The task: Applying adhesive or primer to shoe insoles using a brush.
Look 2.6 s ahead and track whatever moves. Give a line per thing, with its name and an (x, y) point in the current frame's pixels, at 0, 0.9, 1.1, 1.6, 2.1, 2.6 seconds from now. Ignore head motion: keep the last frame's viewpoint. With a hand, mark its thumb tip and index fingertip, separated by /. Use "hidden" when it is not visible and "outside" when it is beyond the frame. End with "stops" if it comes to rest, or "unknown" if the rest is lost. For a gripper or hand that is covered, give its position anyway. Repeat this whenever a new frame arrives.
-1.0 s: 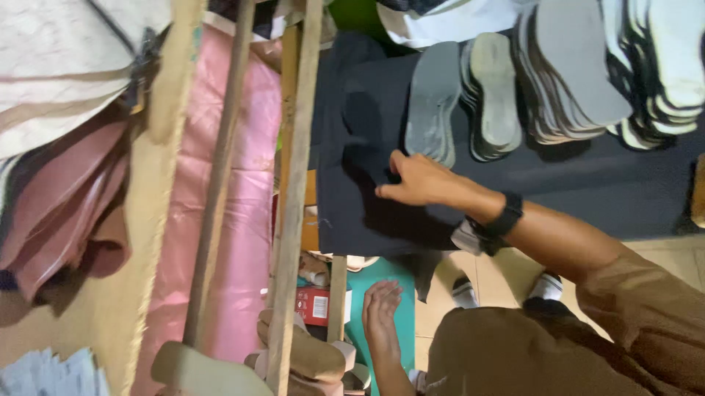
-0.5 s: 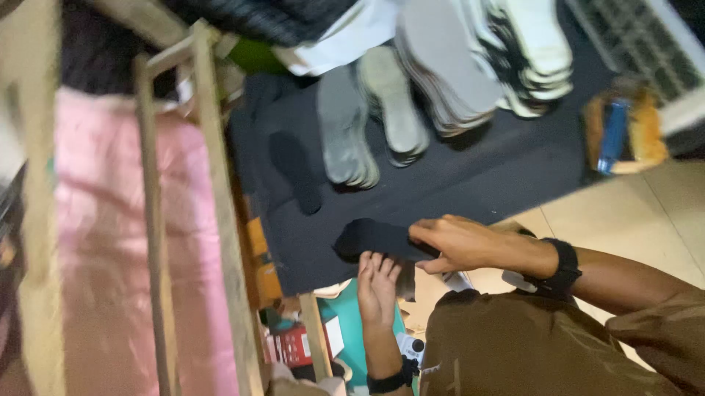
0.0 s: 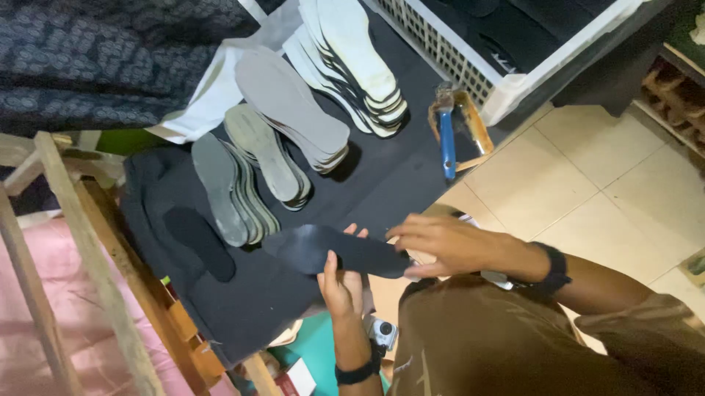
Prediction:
black insole: (336, 251) (406, 176) (403, 177) (397, 179) (396, 177) (393, 172)
blue-handled glue brush: (446, 132) (465, 117) (472, 114) (510, 109) (497, 119) (492, 114)
left hand: (331, 255)/(336, 234) (403, 169)/(415, 164) (398, 172)/(412, 166) (397, 173)/(407, 166) stops
right hand: (411, 277)/(402, 251) (482, 148)/(462, 133) (486, 144)/(470, 131) (514, 129)/(521, 114) (504, 127)/(505, 113) (501, 118)/(500, 105)

